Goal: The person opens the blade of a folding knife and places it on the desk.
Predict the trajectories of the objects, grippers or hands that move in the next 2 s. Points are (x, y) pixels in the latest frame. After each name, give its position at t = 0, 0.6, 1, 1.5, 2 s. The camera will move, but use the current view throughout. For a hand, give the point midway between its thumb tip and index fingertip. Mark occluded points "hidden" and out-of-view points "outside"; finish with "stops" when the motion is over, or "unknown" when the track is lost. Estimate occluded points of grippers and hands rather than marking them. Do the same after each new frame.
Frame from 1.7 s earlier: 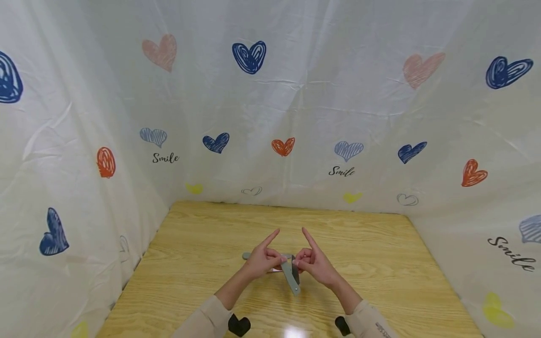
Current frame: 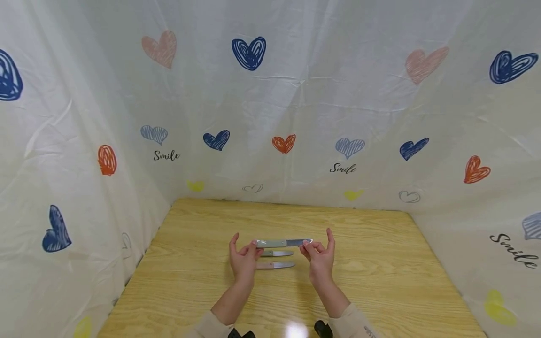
green-handled folding knife: (281, 243) (277, 253) (271, 272) (270, 279) (268, 280)
left hand: (243, 239) (240, 247) (235, 266) (231, 271) (228, 268)
right hand: (315, 237) (313, 249) (306, 267) (305, 272) (303, 271)

